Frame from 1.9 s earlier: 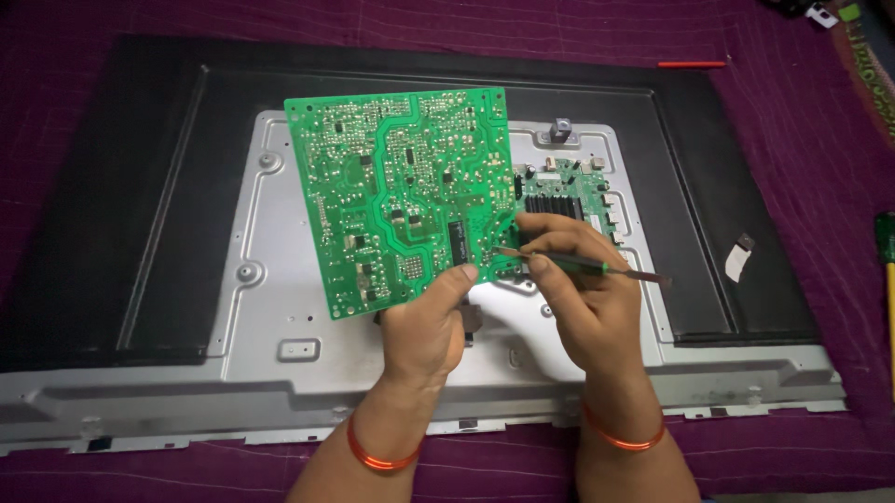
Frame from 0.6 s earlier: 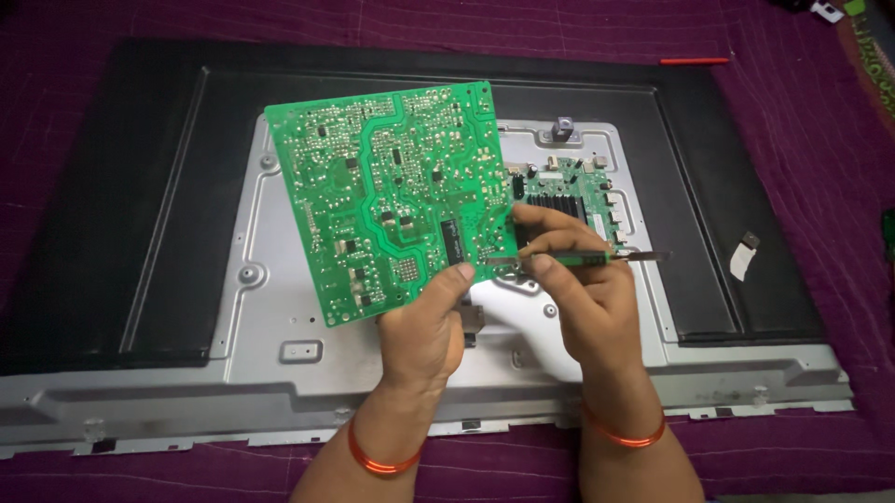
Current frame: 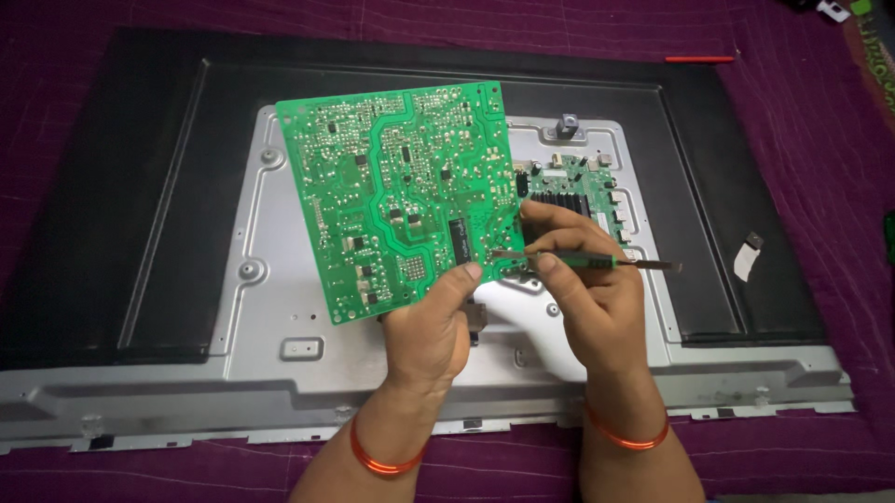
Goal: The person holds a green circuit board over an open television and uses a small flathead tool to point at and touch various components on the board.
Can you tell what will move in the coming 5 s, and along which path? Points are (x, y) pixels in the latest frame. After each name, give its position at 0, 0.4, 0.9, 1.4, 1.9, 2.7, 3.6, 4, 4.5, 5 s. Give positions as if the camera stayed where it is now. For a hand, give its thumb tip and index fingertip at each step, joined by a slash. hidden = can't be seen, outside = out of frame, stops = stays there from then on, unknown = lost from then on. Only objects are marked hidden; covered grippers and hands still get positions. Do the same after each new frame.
large green circuit board: (404, 198) (401, 198) (408, 199) (401, 201) (406, 201) (409, 202) (418, 203) (418, 202) (427, 203) (419, 202)
green-handled flathead pry tool: (585, 260) (593, 252) (585, 256) (587, 252) (576, 259) (572, 262) (589, 250) (594, 243) (594, 245) (602, 242)
left hand: (471, 271)/(436, 220) (467, 272)/(437, 222) (472, 274)/(437, 223) (470, 274)/(435, 223) (471, 274)/(436, 223) (470, 264)/(441, 219) (484, 282)/(456, 229) (485, 282)/(452, 226) (491, 281)/(468, 233) (484, 283)/(458, 226)
right hand: (544, 262)/(534, 252) (558, 257)/(541, 253) (544, 257)/(534, 252) (556, 255)/(539, 247) (535, 263)/(526, 255) (532, 267)/(522, 257) (554, 251)/(542, 245) (565, 247)/(551, 239) (558, 248)/(547, 240) (573, 247)/(557, 240)

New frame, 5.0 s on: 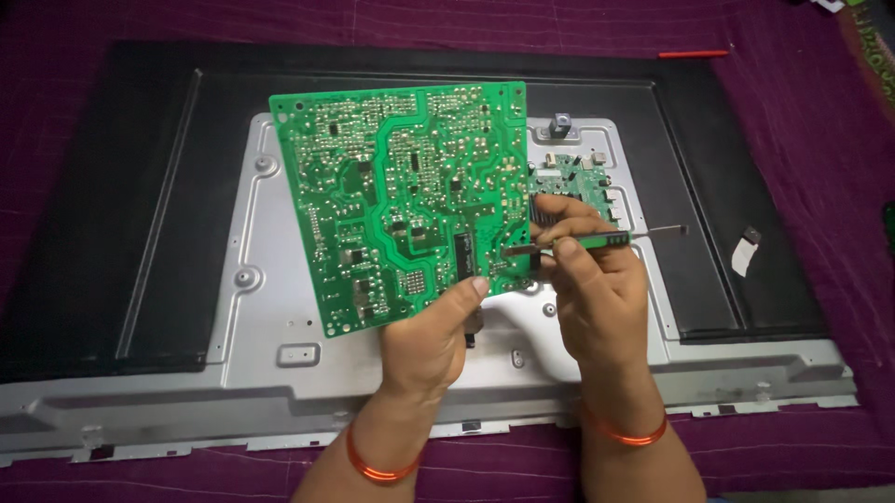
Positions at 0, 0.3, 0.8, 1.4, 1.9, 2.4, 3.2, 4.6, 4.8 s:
green-handled flathead pry tool: (596, 240) (594, 243) (605, 237) (600, 243) (611, 235) (608, 240) (609, 237) (615, 240) (620, 236)
right hand: (567, 246)/(551, 239) (560, 245)/(548, 235) (581, 241)/(561, 232) (562, 242)/(549, 233) (584, 235)/(569, 217) (573, 237)/(558, 227) (574, 237)/(555, 231) (571, 241)/(559, 232) (582, 236)/(565, 227)

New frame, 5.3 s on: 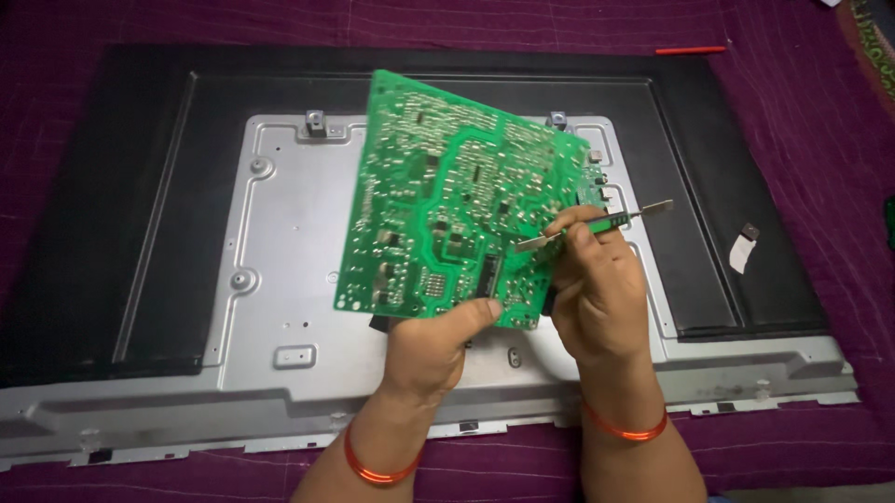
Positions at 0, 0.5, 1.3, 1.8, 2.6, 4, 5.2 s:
large green circuit board: (459, 207) (494, 168) (456, 166) (450, 171) (451, 170) (440, 182) (436, 179)
green-handled flathead pry tool: (597, 225) (615, 219) (612, 237) (611, 236) (580, 246) (583, 242) (586, 279)
left hand: (490, 308)/(478, 245) (523, 297)/(483, 217) (471, 273)/(472, 222) (475, 282)/(462, 220) (409, 274)/(441, 218) (400, 277)/(445, 219) (400, 286)/(440, 224)
right hand: (585, 219)/(556, 224) (618, 209)/(583, 208) (586, 246)/(564, 243) (583, 244)/(565, 234) (547, 256)/(533, 244) (546, 255)/(537, 240) (521, 277)/(534, 275)

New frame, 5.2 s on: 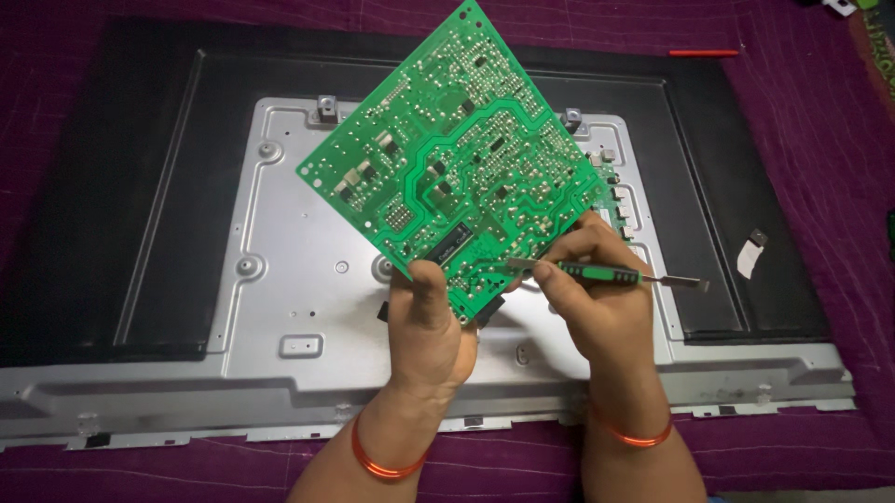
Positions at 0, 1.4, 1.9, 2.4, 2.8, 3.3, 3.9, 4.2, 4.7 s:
right hand: (536, 269)/(550, 268) (541, 265)/(554, 267) (553, 261)/(565, 262) (538, 268)/(550, 269) (543, 256)/(552, 263) (549, 269)/(559, 269) (553, 273)/(558, 270) (547, 266)/(553, 264) (537, 263)/(546, 266)

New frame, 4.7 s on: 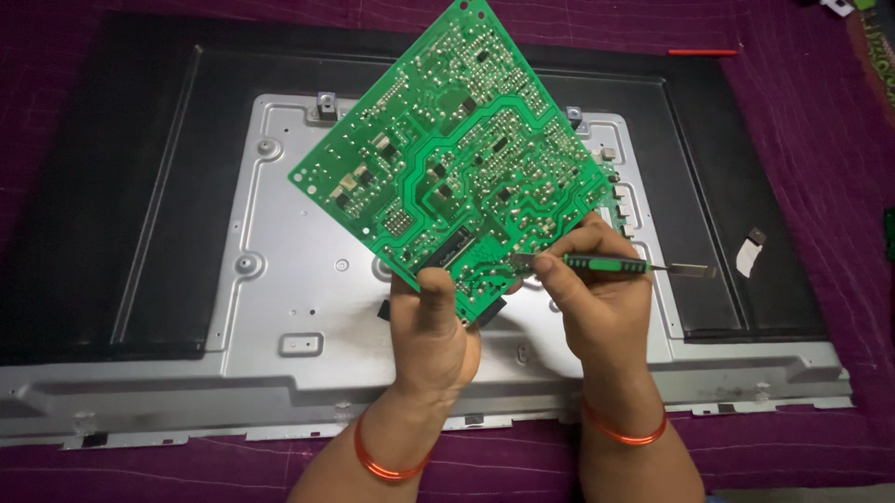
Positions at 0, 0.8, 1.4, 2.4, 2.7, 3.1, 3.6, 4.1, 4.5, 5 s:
left hand: (428, 282)/(457, 217) (418, 278)/(464, 214) (418, 282)/(467, 217) (428, 285)/(441, 210) (402, 276)/(462, 217) (405, 277)/(458, 215) (402, 277)/(452, 210) (403, 274)/(451, 215) (396, 274)/(451, 215) (403, 269)/(448, 215)

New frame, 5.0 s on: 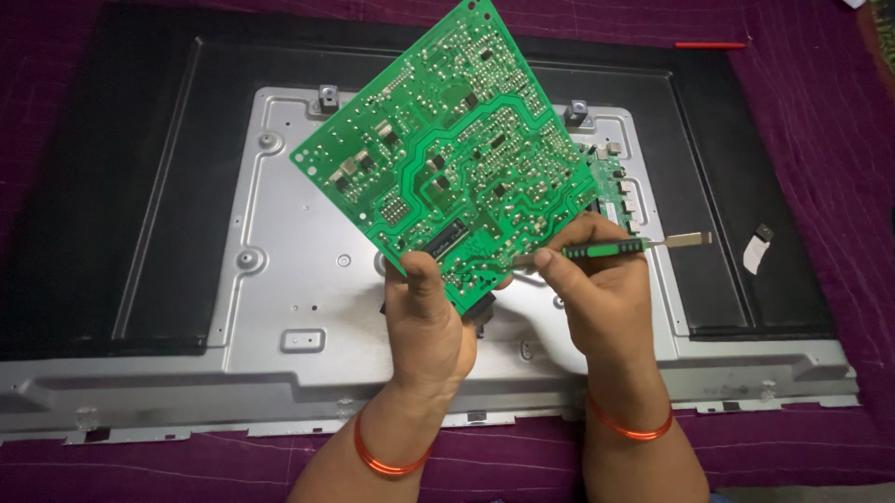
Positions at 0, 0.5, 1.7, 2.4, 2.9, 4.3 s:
right hand: (542, 256)/(551, 254) (558, 252)/(559, 248) (561, 250)/(563, 247) (555, 246)/(558, 243) (552, 252)/(556, 247) (558, 243)/(566, 240)

